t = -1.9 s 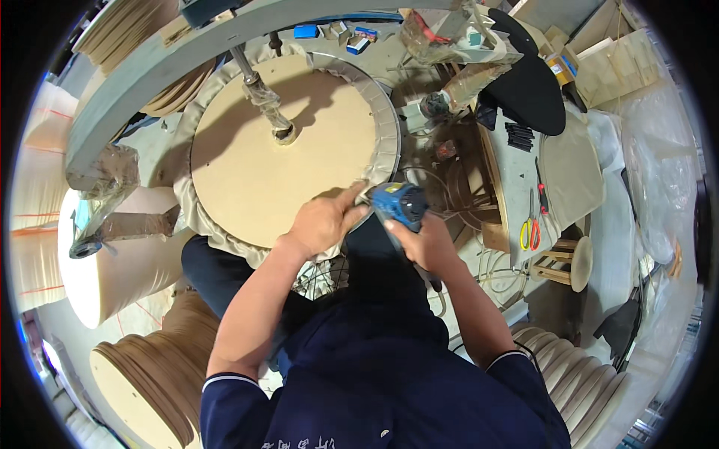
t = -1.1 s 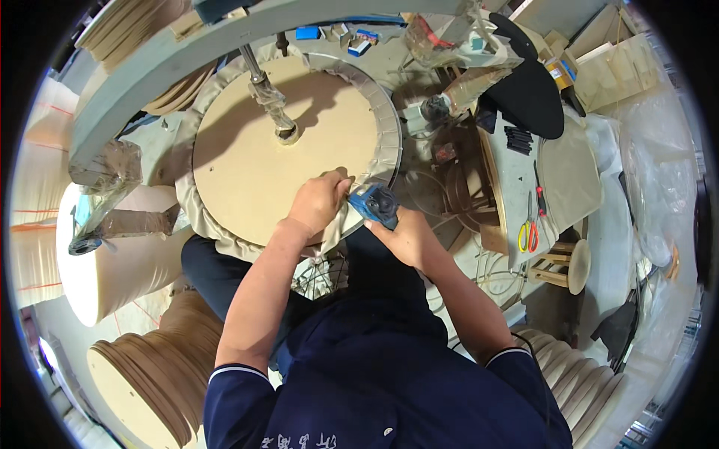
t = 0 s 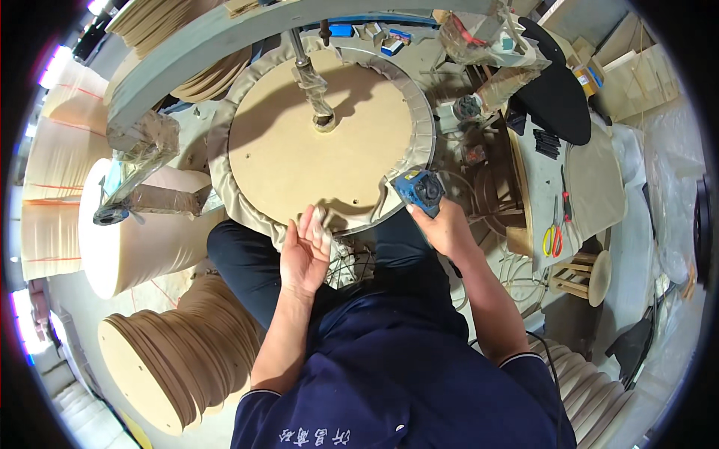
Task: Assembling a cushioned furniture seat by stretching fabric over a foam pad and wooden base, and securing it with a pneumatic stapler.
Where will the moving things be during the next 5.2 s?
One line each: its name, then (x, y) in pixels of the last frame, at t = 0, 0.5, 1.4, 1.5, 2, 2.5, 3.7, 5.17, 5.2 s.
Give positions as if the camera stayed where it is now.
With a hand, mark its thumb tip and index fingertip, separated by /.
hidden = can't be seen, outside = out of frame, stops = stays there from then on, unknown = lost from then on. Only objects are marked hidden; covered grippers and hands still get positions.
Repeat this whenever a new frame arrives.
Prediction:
blue pneumatic stapler: (419, 190) (425, 197) (424, 175) (431, 179) (456, 204) (430, 214) (424, 221) (415, 218) (414, 217)
left hand: (286, 221)/(309, 208) (264, 210)/(273, 200) (190, 178)/(191, 172) (281, 181)/(287, 186) (397, 208)/(407, 174) (382, 196)/(380, 193) (379, 201)/(378, 198) (378, 192)/(372, 191) (379, 192)/(372, 191)
right hand: (412, 209)/(419, 203) (418, 212)/(423, 205) (417, 190)/(424, 181) (421, 197)/(428, 203) (445, 219)/(450, 228) (423, 235)/(427, 224) (418, 241)/(425, 229) (409, 238)/(418, 228) (408, 237)/(417, 226)

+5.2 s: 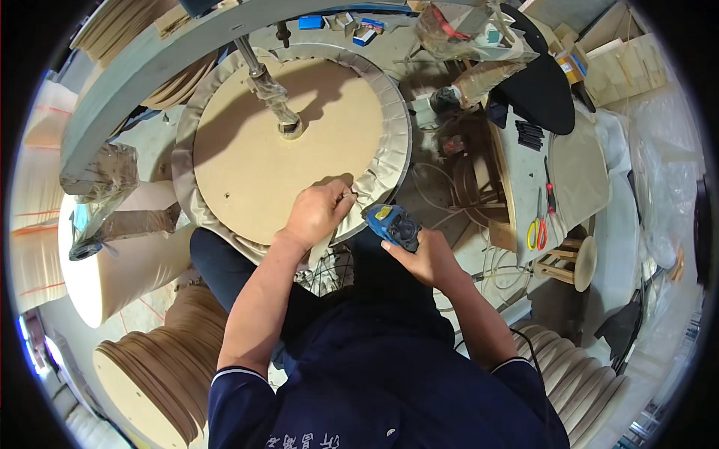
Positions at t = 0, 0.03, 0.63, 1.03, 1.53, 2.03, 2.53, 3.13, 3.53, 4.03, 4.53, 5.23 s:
blue pneumatic stapler: (393, 226) (393, 225) (417, 222) (387, 225) (390, 206) (437, 218) (447, 225) (454, 233) (450, 229) (442, 226) (443, 223) (401, 219)
left hand: (353, 199)/(346, 198) (354, 199)/(346, 198) (358, 218)/(368, 196) (348, 199)/(338, 199) (346, 198)/(344, 191) (274, 242)/(283, 239) (294, 235)/(298, 235) (349, 242)/(335, 211) (342, 211)/(331, 213) (361, 196)/(348, 192) (369, 219)/(380, 184) (358, 190)/(345, 188)
right hand: (388, 248)/(397, 234) (387, 247)/(397, 233) (406, 240)/(413, 244) (382, 250)/(389, 232) (383, 228)/(394, 220) (424, 234)/(427, 243) (432, 241)/(433, 242) (442, 248)/(443, 256) (438, 245)/(440, 252) (432, 241)/(436, 248) (432, 239)/(436, 244) (396, 241)/(401, 228)

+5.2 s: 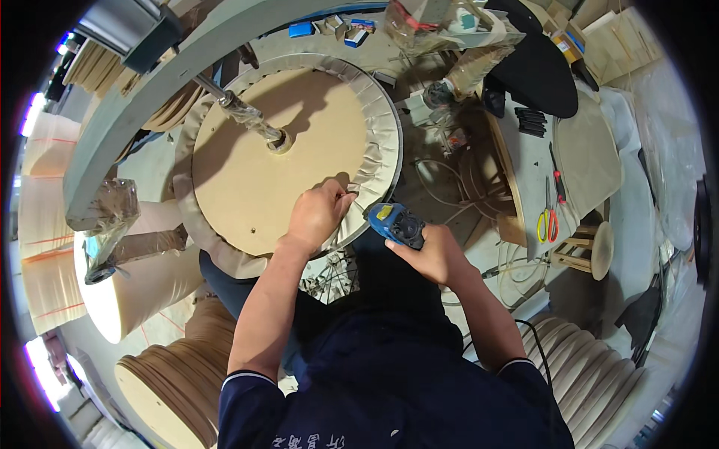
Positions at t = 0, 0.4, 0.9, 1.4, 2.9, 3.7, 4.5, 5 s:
blue pneumatic stapler: (397, 223) (375, 203) (409, 222) (411, 224) (416, 218) (368, 221) (481, 161) (502, 157)
left hand: (352, 197)/(341, 196) (354, 187)/(341, 192) (344, 213)/(345, 207) (359, 228)/(370, 193) (349, 230)/(356, 208) (348, 205)/(334, 206) (172, 234)/(166, 226) (116, 233)/(100, 207)
right hand: (392, 247)/(398, 232) (372, 225)/(385, 213) (400, 244)/(411, 242) (402, 248)/(411, 241) (406, 237)/(414, 242) (366, 245)/(378, 233) (467, 166)/(472, 182) (487, 160)/(486, 186)

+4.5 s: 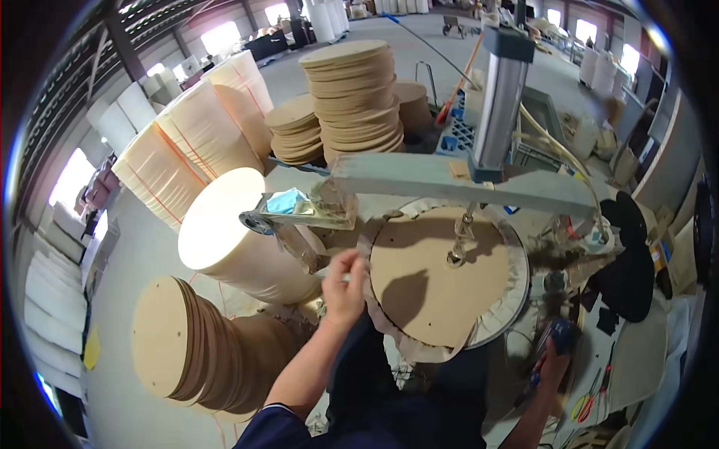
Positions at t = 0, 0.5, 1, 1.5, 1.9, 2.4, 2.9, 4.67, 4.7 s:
blue pneumatic stapler: (561, 338) (576, 336) (577, 311) (597, 324) (541, 385) (519, 375) (494, 363) (482, 359) (481, 359)
round wooden seat with beige fabric cover: (443, 276) (443, 276) (443, 276) (458, 280) (453, 278) (443, 274) stops
left hand: (360, 261)/(358, 253) (303, 218)/(310, 192) (345, 251)/(344, 249) (463, 339)/(471, 312) (452, 338)/(470, 322) (465, 343)/(475, 331) (463, 336)/(474, 328) (465, 330)/(456, 326) (464, 330)/(456, 326)
right hand: (550, 339)/(547, 352) (566, 335)/(557, 354) (567, 317)/(565, 334) (587, 325)/(581, 342) (530, 392)/(526, 400) (502, 386)/(503, 387) (482, 374)/(487, 385) (472, 372)/(478, 366) (472, 372)/(478, 365)

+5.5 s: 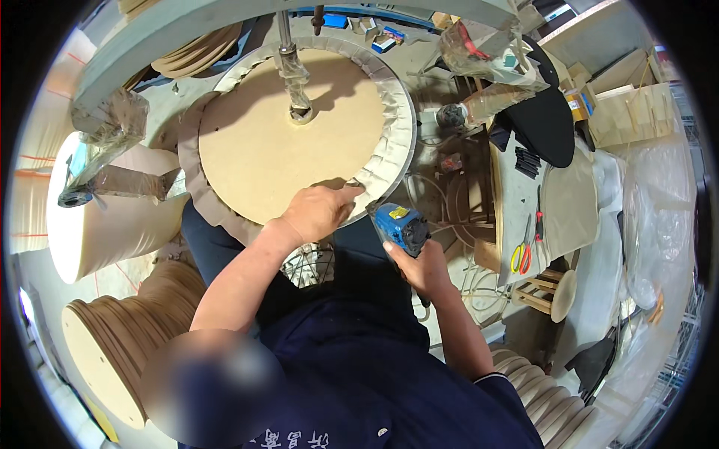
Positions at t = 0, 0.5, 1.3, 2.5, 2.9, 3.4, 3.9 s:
blue pneumatic stapler: (401, 227) (383, 230) (406, 214) (409, 226) (386, 225) (395, 209) (390, 229)
left hand: (350, 210)/(360, 193) (347, 198)/(339, 193) (349, 212)/(355, 197) (350, 211)/(361, 196) (352, 198)/(342, 196) (359, 191)/(354, 178) (344, 198)/(336, 194)
right hand: (389, 243)/(398, 255) (374, 250)/(380, 237) (394, 234)/(402, 242) (395, 242)/(400, 250) (377, 247)/(385, 239) (385, 229)/(393, 235) (379, 250)/(387, 241)

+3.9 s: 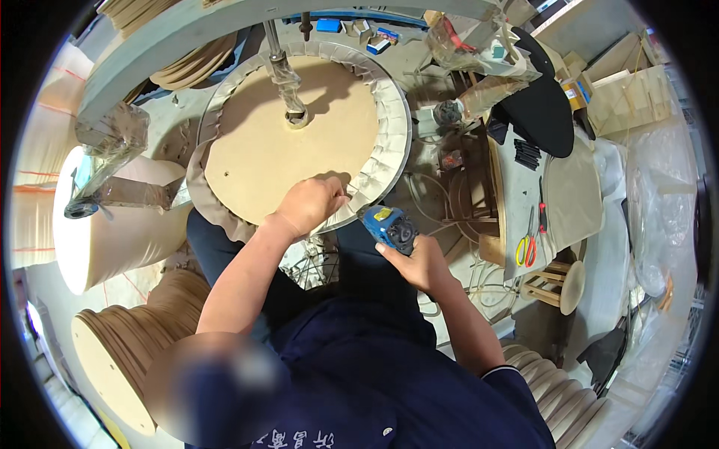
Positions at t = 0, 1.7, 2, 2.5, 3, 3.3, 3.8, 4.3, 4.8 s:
blue pneumatic stapler: (391, 228) (395, 203) (405, 221) (378, 215) (410, 218) (392, 226) (375, 204) (398, 223) (371, 211)
left hand: (344, 200)/(337, 196) (359, 192)/(356, 182) (348, 203)/(351, 195) (356, 191)/(342, 188) (350, 211)/(358, 197) (346, 197)/(343, 191) (353, 184)/(343, 181) (343, 201)/(342, 195) (355, 189)/(342, 187)
right hand: (381, 249)/(389, 240) (384, 223)/(390, 227) (393, 242)/(400, 245) (371, 235)/(380, 224) (398, 235)/(402, 244) (383, 245)/(393, 244) (368, 224)/(380, 220) (389, 242)/(399, 244) (365, 234)/(376, 223)

